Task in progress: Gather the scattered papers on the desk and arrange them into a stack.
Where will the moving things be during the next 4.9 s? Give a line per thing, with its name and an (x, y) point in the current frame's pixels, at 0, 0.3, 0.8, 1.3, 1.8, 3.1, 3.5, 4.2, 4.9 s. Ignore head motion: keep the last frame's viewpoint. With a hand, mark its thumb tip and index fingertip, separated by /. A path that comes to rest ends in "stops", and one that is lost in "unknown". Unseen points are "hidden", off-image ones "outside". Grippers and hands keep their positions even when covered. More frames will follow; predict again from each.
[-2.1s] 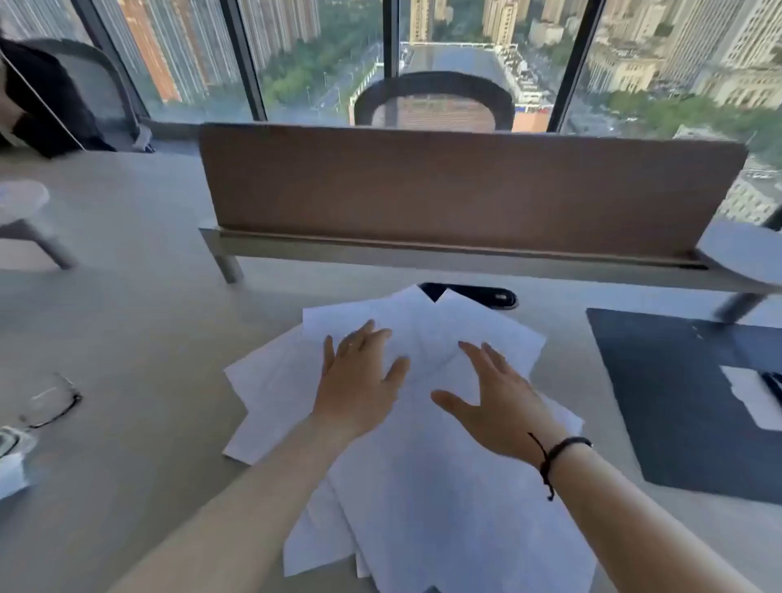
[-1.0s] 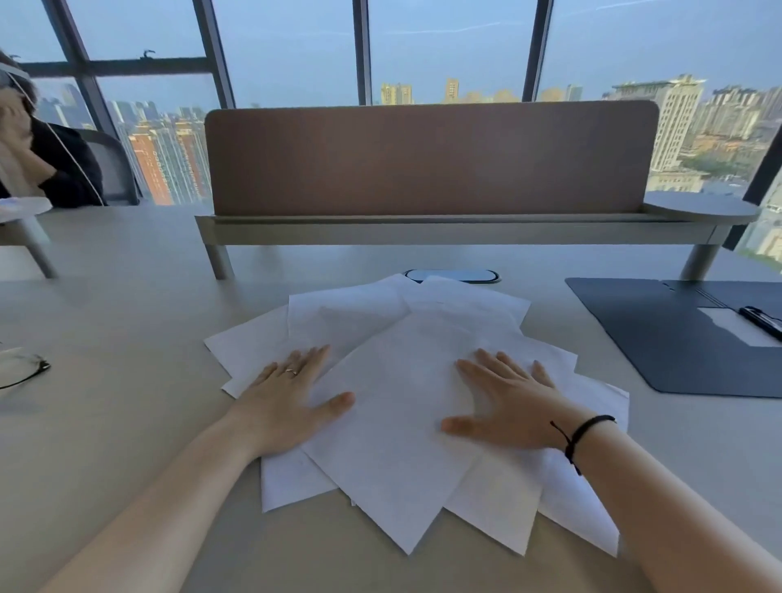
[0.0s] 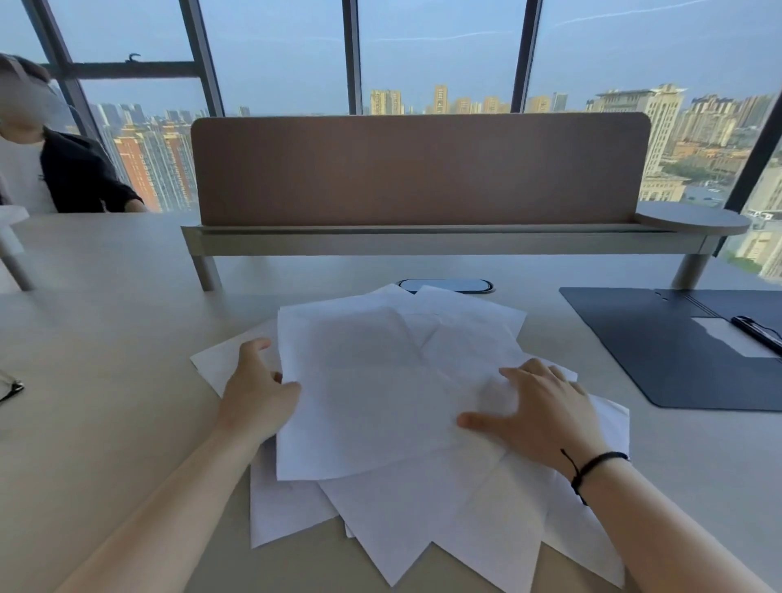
white paper sheets: (397, 410) (397, 410) (421, 420) (415, 423) (420, 425) (387, 400) (369, 402) (364, 404) (376, 415)
left hand: (298, 383)/(268, 341) (318, 387)/(280, 330) (349, 383)/(323, 364) (320, 377)/(279, 351) (362, 367)/(315, 355) (333, 371)/(327, 360) (295, 358)/(300, 368) (273, 359)/(280, 375) (283, 357)/(296, 359)
right hand: (457, 416)/(496, 373) (449, 439)/(475, 368) (484, 414)/(515, 371) (483, 397)/(514, 362) (474, 350)/(514, 371) (448, 337)/(448, 336) (426, 334)/(433, 346) (430, 384)/(464, 364) (429, 403)/(479, 372)

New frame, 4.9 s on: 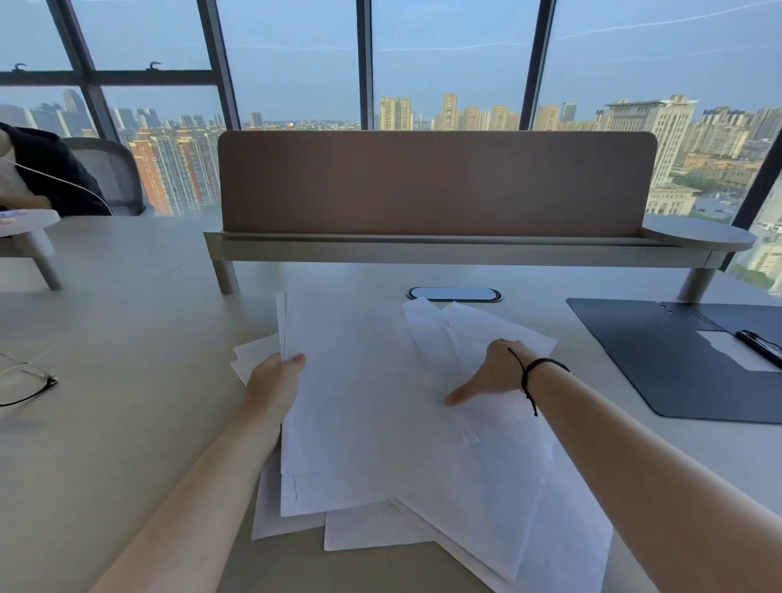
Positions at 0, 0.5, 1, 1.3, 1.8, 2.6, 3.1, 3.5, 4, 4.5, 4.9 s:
white paper sheets: (391, 416) (400, 430) (418, 441) (414, 428) (423, 421) (393, 429) (403, 428) (417, 455) (428, 414) (417, 406) (423, 383)
left hand: (302, 359)/(314, 361) (322, 358)/(327, 366) (367, 378)/(355, 366) (351, 353)/(350, 352) (336, 359)/(343, 358) (307, 371)/(306, 364) (297, 359)/(310, 357) (353, 396)/(359, 389) (328, 361)/(328, 354) (333, 353)/(276, 349) (345, 353)/(337, 338)
right hand: (440, 406)/(487, 379) (461, 414)/(507, 394) (489, 393)/(473, 377) (486, 421)/(495, 441) (523, 367)/(514, 399) (479, 481)/(520, 402) (531, 415)/(529, 408) (512, 422)/(508, 407) (537, 394)/(524, 384) (516, 398)/(503, 379) (521, 378)/(504, 370)

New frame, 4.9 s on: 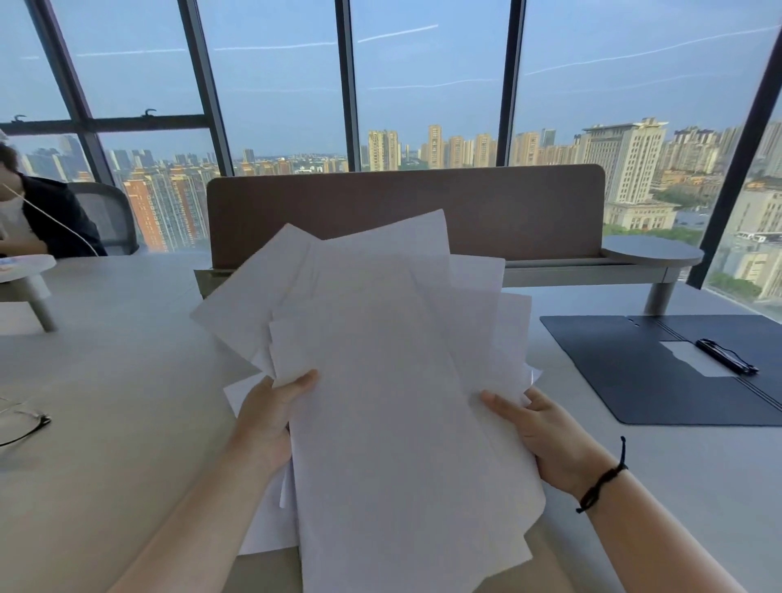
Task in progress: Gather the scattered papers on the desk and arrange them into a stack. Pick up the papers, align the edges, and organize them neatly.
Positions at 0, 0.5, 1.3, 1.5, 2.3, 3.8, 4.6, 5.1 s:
white paper sheets: (397, 403) (388, 275) (419, 403) (419, 437) (384, 242) (410, 299) (369, 293) (396, 308)
left hand: (324, 378)/(318, 365) (324, 275)/(318, 253) (347, 376)/(349, 369) (351, 403)/(354, 388) (312, 256)/(309, 235) (373, 328)/(362, 315) (330, 326)/(317, 293) (356, 309)/(340, 293)
right hand: (485, 394)/(471, 387) (498, 306)/(509, 303) (531, 356)/(516, 386) (511, 394)/(507, 402) (475, 266)/(480, 282) (461, 263)/(464, 256) (505, 385)/(523, 357) (572, 277)/(516, 320)

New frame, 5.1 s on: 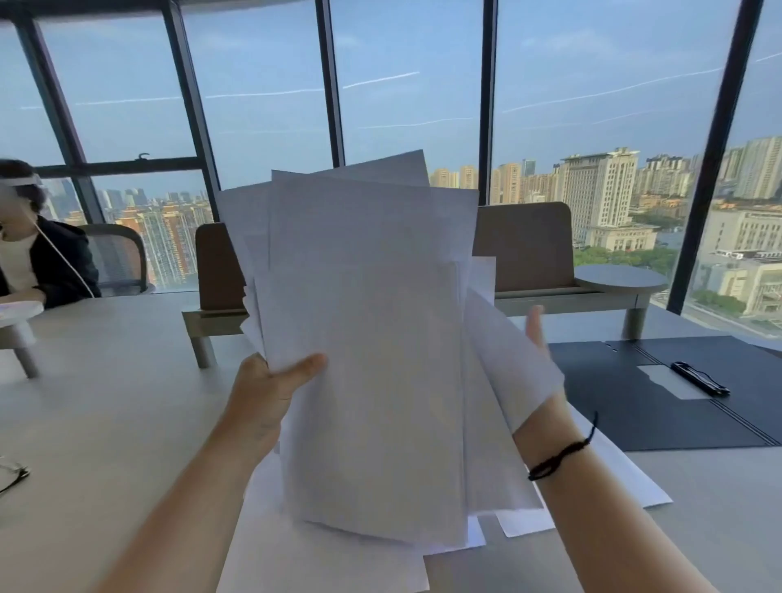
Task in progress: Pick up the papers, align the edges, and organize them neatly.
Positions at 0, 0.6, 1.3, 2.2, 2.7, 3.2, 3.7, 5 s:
white paper sheets: (373, 348) (385, 332) (396, 360) (396, 392) (395, 372) (277, 383) (324, 416) (348, 429)
left hand: (334, 351)/(320, 336) (351, 345)/(338, 320) (323, 314)/(329, 302) (347, 369)/(342, 353) (352, 388)/(359, 389) (272, 409)/(289, 425) (300, 418)/(303, 425) (300, 414)/(310, 420)
right hand: (534, 315)/(485, 357) (416, 302)/(418, 294) (453, 305)/(447, 287) (444, 343)/(439, 333) (435, 374)/(429, 379) (517, 427)/(549, 422) (481, 418)/(528, 414) (418, 435)/(424, 451)

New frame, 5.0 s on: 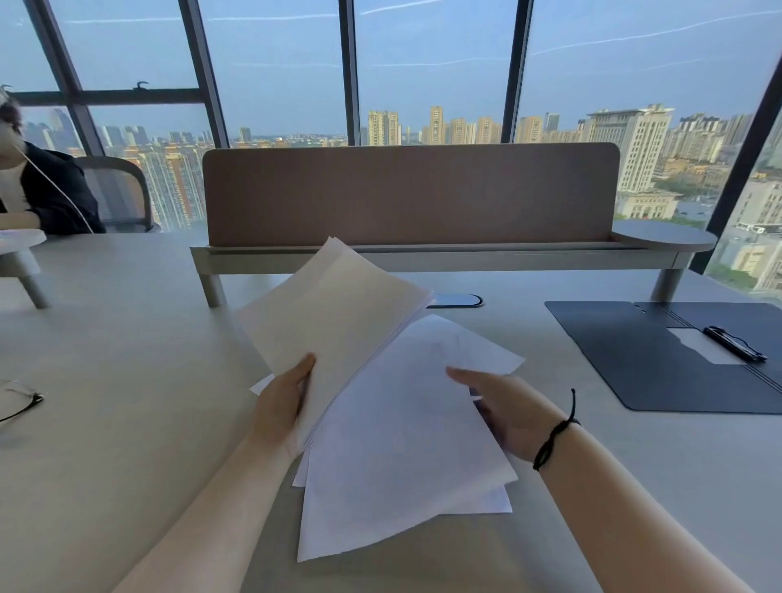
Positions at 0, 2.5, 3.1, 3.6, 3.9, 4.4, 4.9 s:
white paper sheets: (367, 373) (376, 390) (381, 396) (382, 360) (383, 378) (387, 389) (401, 428)
left hand: (317, 355)/(327, 362) (319, 365)/(327, 378) (325, 370)/(331, 371) (327, 358)/(341, 373) (334, 369)/(338, 362) (338, 380)/(347, 371) (358, 397)/(364, 385)
right hand: (442, 382)/(445, 399) (480, 441)/(503, 460) (432, 450)/(429, 436) (452, 422)/(443, 405) (485, 375)/(491, 393) (459, 392)/(450, 386) (467, 365)/(444, 382)

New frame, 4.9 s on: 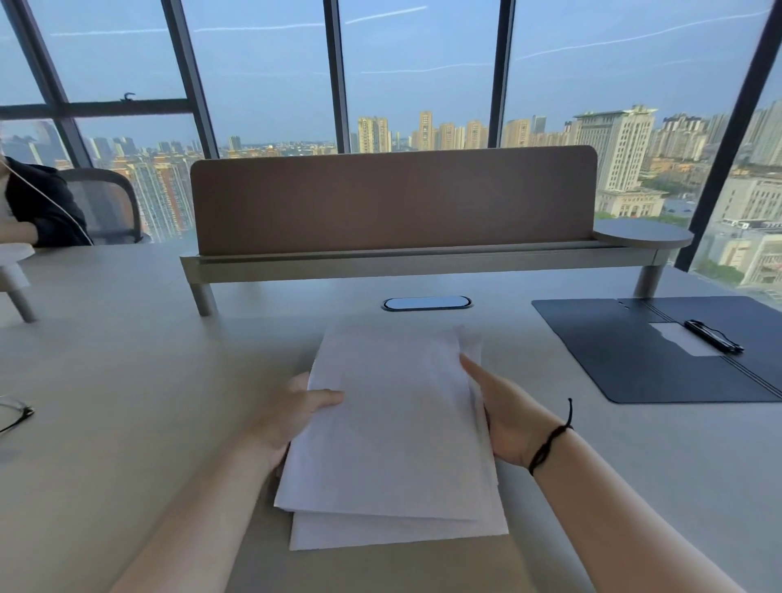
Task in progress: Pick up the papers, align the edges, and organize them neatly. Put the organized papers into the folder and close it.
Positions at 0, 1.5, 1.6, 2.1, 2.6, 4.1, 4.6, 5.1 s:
white paper sheets: (391, 428) (435, 344) (435, 332) (423, 338) (423, 348) (608, 333) (642, 354) (534, 349)
dark folder with clip: (671, 348) (671, 348) (671, 348) (671, 348) (671, 348) (671, 348) (592, 375) (493, 409)
left hand: (347, 399)/(354, 387) (394, 310)/(393, 305) (392, 302)/(392, 302) (373, 348)/(384, 342) (348, 252)/(355, 190) unknown
right hand: (453, 364)/(432, 382) (496, 290)/(481, 282) (480, 293)/(471, 295) (478, 319)/(466, 306) (507, 248)/(507, 194) (665, 375)/(644, 381) (699, 394)/(682, 399) (588, 385)/(574, 393)

